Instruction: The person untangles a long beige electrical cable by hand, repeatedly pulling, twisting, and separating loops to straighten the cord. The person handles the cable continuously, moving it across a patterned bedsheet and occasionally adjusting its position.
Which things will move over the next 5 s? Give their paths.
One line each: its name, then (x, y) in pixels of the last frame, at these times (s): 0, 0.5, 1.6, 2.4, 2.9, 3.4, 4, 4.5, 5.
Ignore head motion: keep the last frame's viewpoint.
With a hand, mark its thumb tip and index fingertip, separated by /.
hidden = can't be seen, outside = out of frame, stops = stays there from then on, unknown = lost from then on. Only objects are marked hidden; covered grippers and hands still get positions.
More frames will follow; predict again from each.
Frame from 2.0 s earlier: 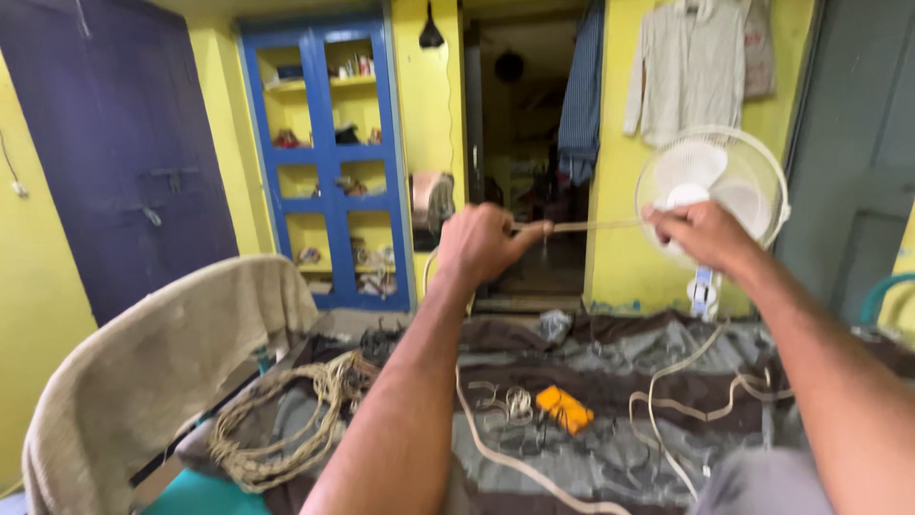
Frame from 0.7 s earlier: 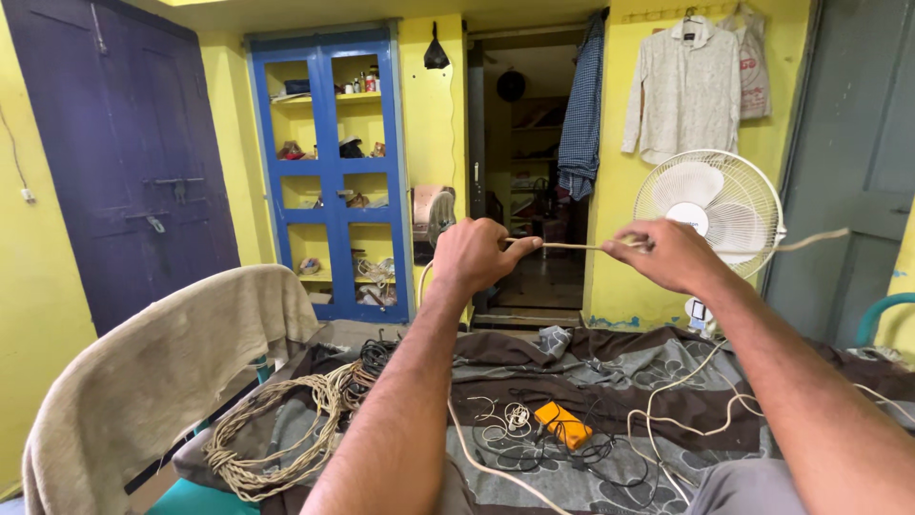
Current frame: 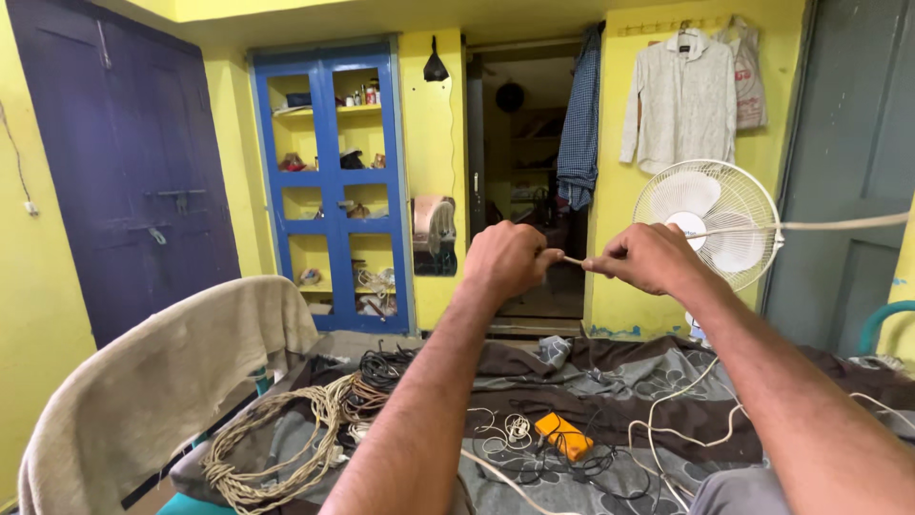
long beige electrical cable: (572, 260) (567, 246) (560, 244) (579, 234) (577, 231) (567, 243) (566, 244) (564, 253) (556, 244)
left hand: (559, 248)/(535, 255) (557, 240)/(529, 249) (532, 238)/(487, 255) (508, 240)/(467, 254) (508, 245)/(465, 262) (546, 248)/(502, 261) (534, 228)/(516, 241) (559, 259)/(533, 262) (542, 236)/(526, 270)
right hand: (585, 260)/(610, 268) (587, 254)/(619, 267) (595, 238)/(651, 265) (657, 236)/(684, 253) (656, 241)/(696, 249) (588, 225)/(597, 224) (608, 247)/(630, 270) (570, 259)/(598, 263) (576, 250)/(608, 246)

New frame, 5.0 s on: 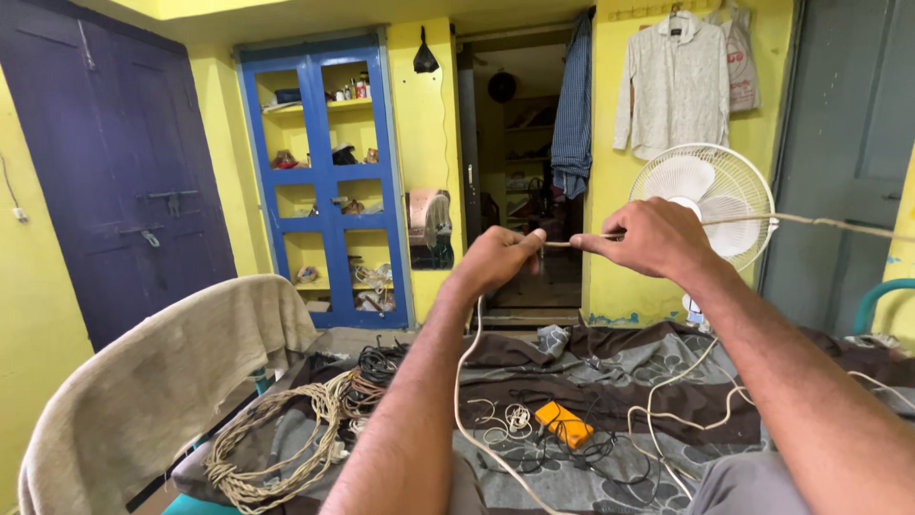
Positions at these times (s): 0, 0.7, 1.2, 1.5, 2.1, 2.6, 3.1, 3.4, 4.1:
long beige electrical cable: (558, 245) (560, 258) (577, 253) (573, 237) (575, 254) (584, 247) (567, 240) (573, 248) (574, 238)
left hand: (543, 236)/(528, 270) (539, 251)/(514, 283) (561, 246)/(538, 261) (553, 233)/(540, 270) (570, 255)/(550, 266) (532, 252)/(515, 263) (520, 247)/(494, 257) (555, 249)/(529, 256) (526, 248)/(495, 267)
right hand: (577, 250)/(610, 245) (579, 255)/(626, 260) (590, 254)/(624, 265) (596, 245)/(628, 253) (585, 257)/(640, 265) (638, 246)/(658, 253) (619, 240)/(649, 255) (592, 244)/(627, 258) (614, 246)/(638, 261)

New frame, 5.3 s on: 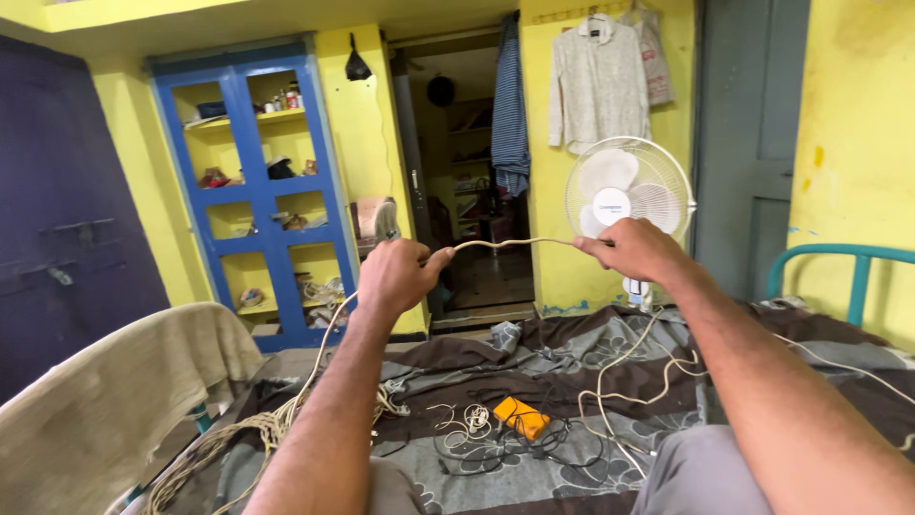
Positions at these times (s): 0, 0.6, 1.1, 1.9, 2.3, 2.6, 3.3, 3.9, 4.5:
long beige electrical cable: (515, 243) (522, 246) (524, 257) (524, 237) (513, 231) (500, 245) (512, 219) (500, 242) (507, 250)
left hand: (454, 253)/(424, 275) (462, 261)/(435, 278) (461, 266)/(429, 286) (490, 249)/(472, 264) (467, 247)/(453, 272) (494, 246)/(485, 265) (502, 219)/(483, 232) (490, 244)/(474, 248) (489, 247)/(470, 253)
right hand: (577, 245)/(605, 264) (581, 248)/(611, 248) (593, 254)/(613, 257) (557, 221)/(567, 229) (611, 205)/(622, 207) (499, 245)/(512, 258) (516, 214)/(570, 231) (516, 242)/(531, 244) (530, 249)/(554, 257)

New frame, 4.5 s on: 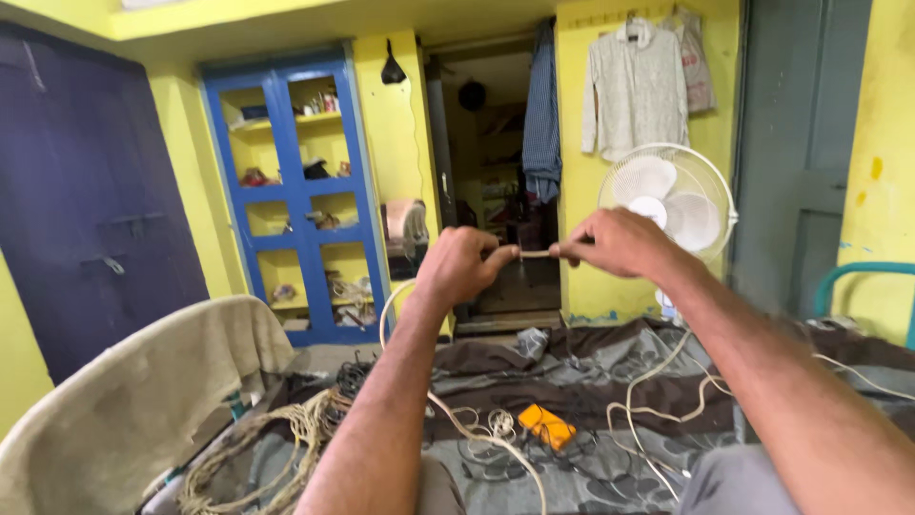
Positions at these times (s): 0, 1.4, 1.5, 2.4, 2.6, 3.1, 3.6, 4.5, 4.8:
long beige electrical cable: (533, 253) (532, 249) (529, 256) (536, 247) (540, 238) (535, 239) (543, 249) (545, 243) (549, 236)
left hand: (516, 250)/(496, 255) (522, 239)/(504, 252) (523, 244)/(503, 258) (519, 245)/(514, 271) (512, 236)/(513, 261) (531, 236)/(525, 248) (536, 250)/(532, 256) (511, 249)/(513, 280) (533, 231)/(526, 265)
right hand: (557, 253)/(581, 262) (538, 231)/(549, 270) (535, 239)/(551, 275) (560, 242)/(583, 243) (573, 231)/(584, 235) (540, 238)/(572, 266) (550, 249)/(597, 257) (574, 246)/(602, 243) (564, 238)/(598, 268)

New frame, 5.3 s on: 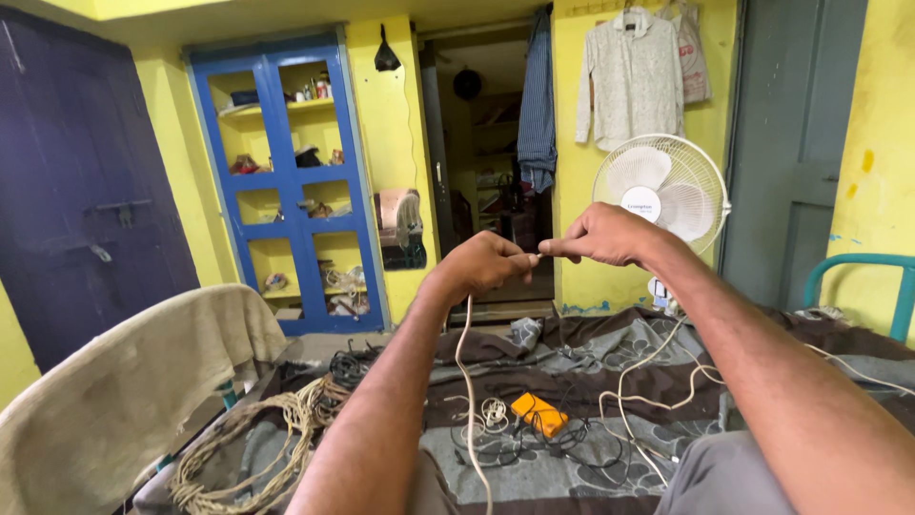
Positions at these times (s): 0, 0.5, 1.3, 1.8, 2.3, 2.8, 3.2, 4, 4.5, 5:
long beige electrical cable: (539, 256) (529, 252) (551, 221) (553, 227) (556, 261) (545, 238) (540, 236) (538, 237) (547, 246) (541, 249)
left hand: (540, 261)/(527, 283) (524, 253)/(512, 278) (520, 244)/(522, 271) (546, 236)/(533, 249) (546, 266)/(536, 264) (533, 243)/(512, 252) (523, 231)/(499, 251) (512, 233)/(499, 250) (542, 245)/(518, 265) (536, 237)/(514, 268)
right hand: (548, 253)/(587, 268) (540, 249)/(581, 261) (600, 213)/(625, 210) (573, 221)/(573, 257) (565, 263)/(594, 287) (567, 243)/(593, 268) (561, 232)/(591, 255) (565, 238)/(593, 259) (549, 246)/(599, 260) (550, 246)/(606, 257)

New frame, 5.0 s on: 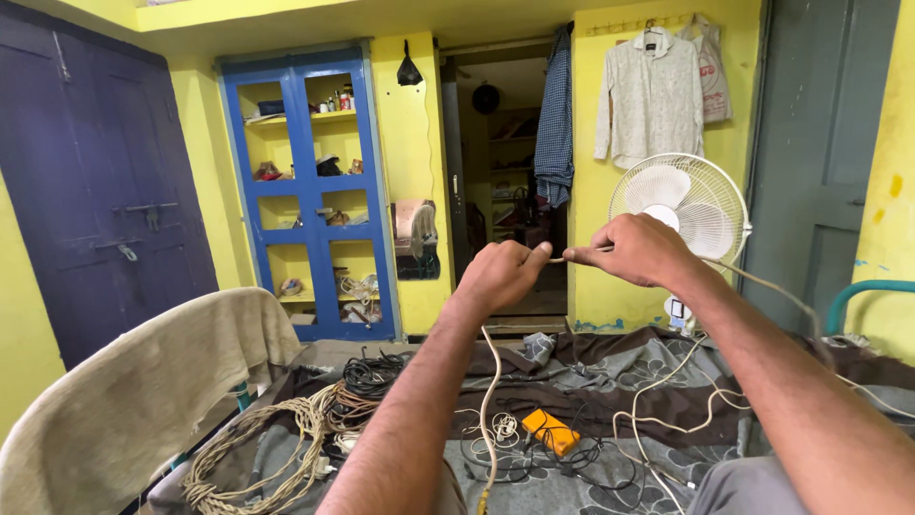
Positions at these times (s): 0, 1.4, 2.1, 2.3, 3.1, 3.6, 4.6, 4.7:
long beige electrical cable: (556, 260) (566, 248) (565, 247) (558, 252) (573, 252) (573, 246) (535, 228) (575, 222)
left hand: (552, 248)/(529, 277) (563, 248)/(553, 266) (562, 244)/(551, 256) (537, 243)/(542, 274) (540, 261)/(534, 295) (571, 250)/(558, 256) (526, 229)/(527, 233) (543, 243)/(537, 244)
right hand: (565, 257)/(621, 270) (561, 243)/(584, 278) (571, 245)/(594, 251) (583, 248)/(604, 255) (617, 242)/(642, 242) (577, 245)/(586, 263) (564, 232)/(573, 236) (578, 218)/(581, 228)

